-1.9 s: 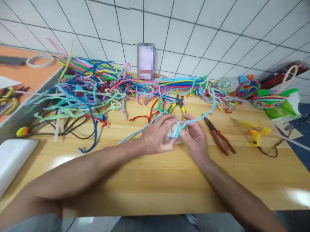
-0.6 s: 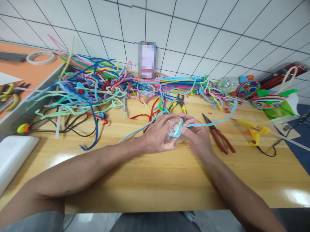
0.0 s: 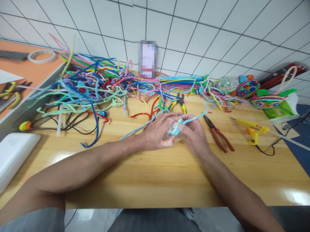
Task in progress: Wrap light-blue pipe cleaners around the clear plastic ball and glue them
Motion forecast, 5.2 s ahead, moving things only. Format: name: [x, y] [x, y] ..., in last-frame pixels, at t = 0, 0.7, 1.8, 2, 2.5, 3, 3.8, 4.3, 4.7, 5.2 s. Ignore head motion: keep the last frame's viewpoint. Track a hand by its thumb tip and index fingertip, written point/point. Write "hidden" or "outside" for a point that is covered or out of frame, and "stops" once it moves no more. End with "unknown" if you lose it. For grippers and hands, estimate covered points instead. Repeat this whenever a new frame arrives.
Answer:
light-blue pipe cleaner: [193, 119] [198, 118] [195, 121] [198, 121] [201, 121] [197, 119] [196, 117] [194, 116] [193, 116] [190, 116]
left hand: [172, 137]/[183, 120] [171, 137]/[183, 119] [176, 139]/[179, 116] [180, 137]/[177, 117] [181, 137]/[182, 120] [178, 140]/[183, 118] stops
right hand: [177, 126]/[182, 119] [177, 125]/[181, 117] [181, 124]/[184, 118] [178, 128]/[181, 119] [182, 125]/[183, 127] [181, 126]/[183, 124] [183, 126]/[183, 126] [181, 127]/[181, 119] [181, 129]/[183, 124] [182, 126]/[182, 126]

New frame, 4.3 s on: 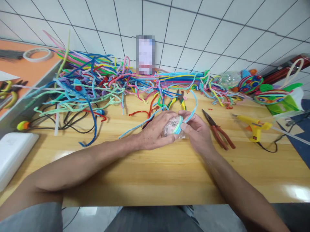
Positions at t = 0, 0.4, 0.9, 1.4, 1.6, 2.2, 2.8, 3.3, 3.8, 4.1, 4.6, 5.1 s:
left hand: [175, 137]/[182, 117] [175, 139]/[181, 116] [177, 137]/[182, 118] [176, 134]/[178, 115] [177, 135]/[179, 116] [176, 137]/[181, 118] [173, 141]/[183, 119] [175, 142]/[183, 119] [174, 143]/[182, 118] [177, 147]/[184, 117] [179, 142]/[182, 118] [179, 141]/[182, 119]
right hand: [180, 124]/[180, 116] [179, 126]/[181, 121] [180, 123]/[181, 123] [177, 128]/[181, 120] [176, 129]/[180, 121] [183, 123]/[182, 124] [182, 121]/[181, 121] [182, 122]/[183, 123] [181, 122]/[182, 119] [178, 124]/[182, 121] [181, 123]/[183, 124] [184, 122]/[184, 123]

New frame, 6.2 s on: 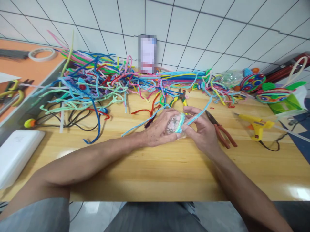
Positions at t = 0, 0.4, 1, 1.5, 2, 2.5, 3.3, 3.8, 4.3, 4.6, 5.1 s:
light-blue pipe cleaner: [196, 117] [192, 116] [193, 118] [194, 118] [194, 119] [193, 118] [180, 113] [178, 114] [178, 113] [179, 112] [185, 118]
left hand: [179, 137]/[183, 116] [180, 135]/[182, 116] [179, 137]/[184, 119] [176, 140]/[186, 120] [176, 139]/[185, 118] [182, 132]/[181, 118] [175, 123]/[174, 112] [176, 123]/[174, 111] [176, 123]/[174, 111] [174, 123]/[173, 112] [178, 129]/[178, 116]
right hand: [182, 125]/[182, 123] [180, 125]/[180, 114] [181, 123]/[181, 117] [182, 122]/[184, 120] [182, 123]/[184, 122] [181, 122]/[182, 120] [173, 134]/[176, 128] [176, 133]/[175, 134] [174, 134]/[174, 136] [171, 135]/[171, 138] [182, 127]/[184, 115]

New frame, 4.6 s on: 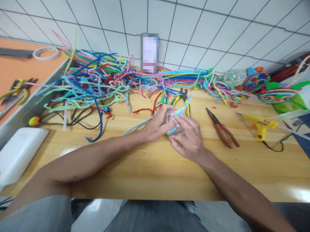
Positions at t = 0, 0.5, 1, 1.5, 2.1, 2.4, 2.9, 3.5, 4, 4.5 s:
clear plastic ball: [175, 121] [179, 124] [177, 123] [178, 123] [178, 125] [179, 126] [179, 127] [180, 127] [181, 127] [181, 129]
light-blue pipe cleaner: [181, 111] [187, 117] [195, 120] [199, 122] [201, 120] [202, 120] [201, 121] [203, 127] [202, 121] [200, 118]
left hand: [176, 122]/[175, 111] [180, 128]/[180, 115] [182, 136]/[183, 114] [180, 133]/[183, 115] [179, 138]/[184, 115] [179, 138]/[186, 117] [181, 137]/[185, 117] [180, 138]/[186, 119] [179, 137]/[186, 117] [179, 140]/[189, 120]
right hand: [172, 134]/[173, 138] [184, 126]/[186, 114] [183, 124]/[182, 123] [187, 124]/[186, 125] [186, 122]/[186, 123] [186, 122]/[185, 122] [184, 122]/[185, 124] [183, 130]/[180, 131] [183, 127]/[182, 128] [185, 123]/[187, 124]

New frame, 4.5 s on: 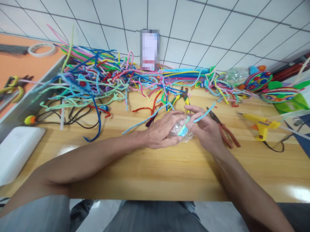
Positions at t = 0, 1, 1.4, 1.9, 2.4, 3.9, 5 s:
left hand: [179, 140]/[190, 120] [181, 141]/[188, 118] [184, 135]/[183, 114] [178, 135]/[187, 112] [181, 134]/[184, 113] [181, 137]/[187, 115] [181, 137]/[187, 114]

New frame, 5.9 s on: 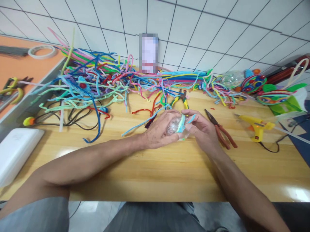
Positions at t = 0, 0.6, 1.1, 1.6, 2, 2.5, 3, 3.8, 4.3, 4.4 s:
light-blue pipe cleaner: [190, 120] [189, 120] [189, 121] [188, 123] [183, 123] stops
right hand: [184, 125]/[185, 125] [182, 125]/[185, 123] [182, 126]/[185, 125] [183, 126]/[186, 125] [181, 127]/[184, 126] [182, 126]/[185, 124] [182, 124]/[184, 115] [180, 126]/[183, 119] stops

